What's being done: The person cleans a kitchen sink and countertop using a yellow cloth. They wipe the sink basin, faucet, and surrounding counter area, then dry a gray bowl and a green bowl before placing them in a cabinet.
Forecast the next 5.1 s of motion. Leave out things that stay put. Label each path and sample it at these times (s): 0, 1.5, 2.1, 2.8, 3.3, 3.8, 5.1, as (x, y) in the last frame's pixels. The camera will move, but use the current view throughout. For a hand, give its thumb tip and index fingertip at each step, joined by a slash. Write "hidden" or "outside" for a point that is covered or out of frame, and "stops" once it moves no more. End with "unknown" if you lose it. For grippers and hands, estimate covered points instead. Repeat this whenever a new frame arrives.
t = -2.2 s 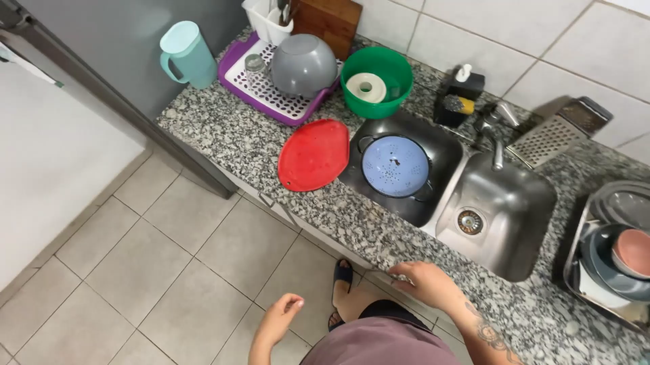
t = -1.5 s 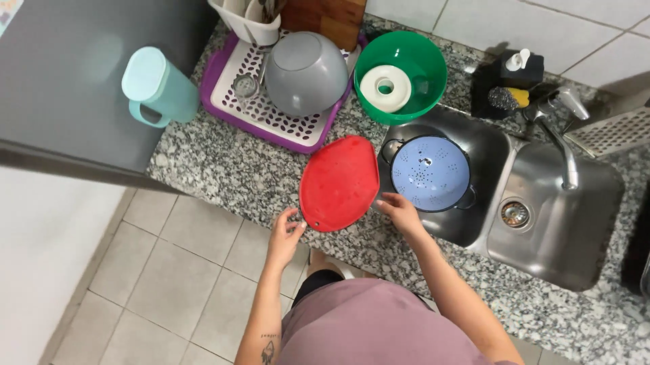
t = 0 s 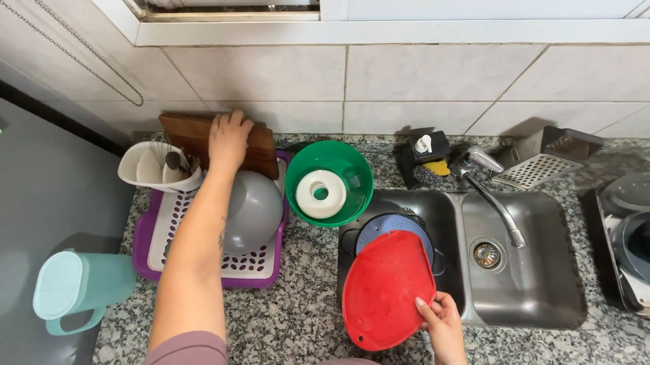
red plastic cutting board: (388, 290) (382, 358) (356, 337) (296, 333) stops
wooden cutting board: (218, 145) outside (348, 323) (300, 324) (295, 321) stops
left hand: (241, 140)/(247, 127) outside (285, 358)/(298, 340) (244, 332)/(249, 324) (236, 331)/(234, 321) (255, 318)/(254, 306) (233, 307)/(239, 301)
right hand: (419, 299)/(426, 299) (396, 348)/(386, 350) (379, 357)/(387, 326) (328, 355)/(326, 345) outside outside outside

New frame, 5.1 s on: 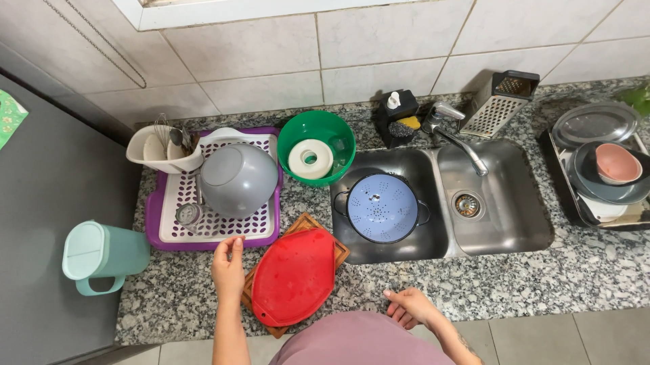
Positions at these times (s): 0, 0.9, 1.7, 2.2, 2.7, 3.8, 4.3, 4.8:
gray bowl: (239, 179) (239, 179) (239, 179) (236, 177) (223, 164) (276, 276) stops
white round lid with center hole: (311, 159) (311, 159) (311, 159) (311, 159) (311, 159) (311, 159) (300, 156) (362, 126)
left hand: (238, 240)/(242, 239) (239, 243)/(248, 248) (150, 243)/(164, 243) (252, 215)/(242, 174) (240, 197)/(219, 158) (228, 292)/(228, 283) (206, 288)/(202, 280) (214, 260)/(210, 253)
right hand: (383, 290)/(389, 315) (382, 291)/(389, 315) (375, 290)/(384, 312) (373, 290)/(380, 312) (373, 290)/(379, 312) (328, 195)/(330, 196) (309, 162)/(312, 163) (367, 133)/(362, 131)

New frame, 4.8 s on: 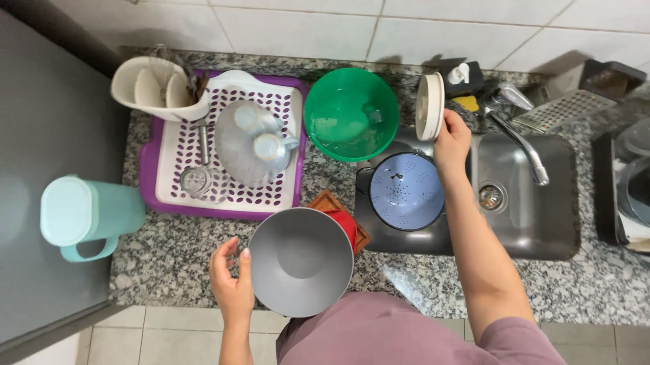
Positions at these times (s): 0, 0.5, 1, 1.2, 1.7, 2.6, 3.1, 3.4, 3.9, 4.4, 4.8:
white round lid with center hole: (430, 106) (215, 250) (200, 259) stops
small clear cup: (373, 115) (373, 115) (373, 115) (384, 113) (416, 109) hidden hidden hidden hidden hidden (410, 92)
green bowl: (351, 115) (351, 115) (351, 115) (351, 115) (351, 115) (354, 117) (428, 154) (372, 168) (349, 132) stops
clear glass plate: (251, 143) (251, 143) (251, 143) (251, 143) (251, 143) (251, 143) (251, 143) (251, 147) (239, 135) (275, 155) (424, 245)
left hand: (244, 252)/(236, 240) (200, 275)/(182, 259) (225, 280)/(210, 260) (228, 275)/(214, 257) (216, 270)/(203, 257) (211, 285)/(207, 273) (220, 278)/(217, 270) (268, 209)/(240, 183) (240, 163)/(236, 129) (238, 195)/(218, 151) (328, 259)/(315, 213)
right hand: (437, 118)/(430, 114) (266, 242)/(255, 228) (376, 133)/(371, 120) (376, 119)/(375, 118) (417, 119)/(417, 114) (373, 168)/(370, 163) (472, 202)/(465, 197) (376, 217)/(378, 209) (353, 182)/(352, 176) (367, 211)/(368, 185) (461, 263)/(459, 248)

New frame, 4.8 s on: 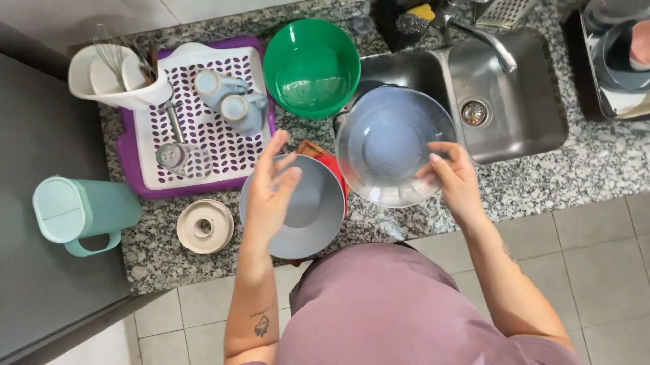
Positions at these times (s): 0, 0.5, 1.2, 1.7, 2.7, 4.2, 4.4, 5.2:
clear glass plate: (395, 146) (401, 219) (391, 216) stops
yellow cloth: hidden hidden outside outside outside outside outside (563, 119)
left hand: (297, 168)/(276, 132) (280, 199)/(283, 184) (434, 239)/(435, 224) outside outside outside outside (649, 70)/(633, 49)
right hand: (436, 156)/(432, 144) (433, 231)/(430, 225) (458, 240)/(460, 245) (633, 304)/(619, 310) outside outside outside (626, 85)/(608, 85)

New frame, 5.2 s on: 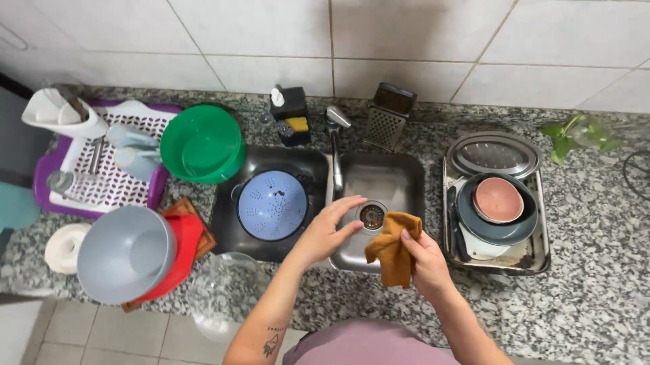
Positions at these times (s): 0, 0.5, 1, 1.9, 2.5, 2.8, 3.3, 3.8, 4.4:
yellow cloth: (394, 246) (291, 131) (291, 126) (392, 226) (344, 186) (344, 197) (364, 189) (368, 190) (372, 191)
left hand: (364, 223)/(366, 201) (252, 96)/(267, 81) (257, 100)/(269, 88) (340, 116)/(338, 114) (323, 171)/(319, 166) (331, 168)/(330, 165) (349, 187)/(354, 190) (347, 190)/(349, 190) (350, 199)/(353, 189)
right hand: (404, 232)/(397, 227) (270, 106)/(279, 111) (263, 99)/(284, 108) (390, 208)/(390, 212) (333, 177)/(337, 181) (324, 192)/(336, 192) (348, 182)/(352, 177) (326, 181)/(333, 195) (363, 186)/(371, 184)

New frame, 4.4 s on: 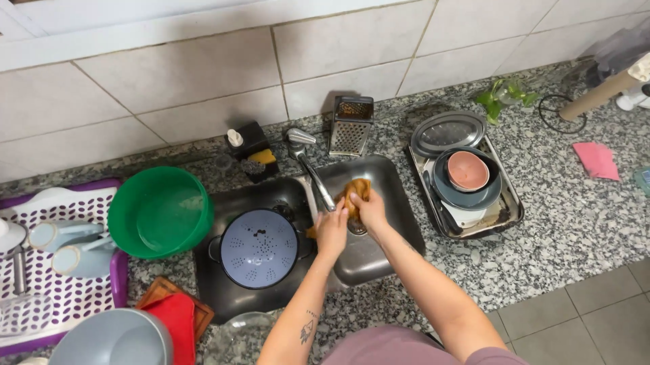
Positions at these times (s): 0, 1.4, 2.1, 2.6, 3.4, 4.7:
yellow cloth: (355, 196) (345, 226) (367, 180) (350, 221) (399, 218) (360, 262)
metal sink strainer: (357, 224) (357, 224) (357, 224) (357, 224) (357, 224) (350, 213)
left hand: (345, 210)/(343, 200) (331, 209)/(327, 207) (322, 222)/(313, 219) (323, 221)/(312, 216) (323, 220)/(312, 215) (332, 220)/(325, 213)
right hand: (352, 194)/(357, 190) (342, 194)/(331, 207) (367, 196)/(369, 183) (342, 238)/(337, 233) (389, 233)/(381, 228) (347, 209)/(348, 211)

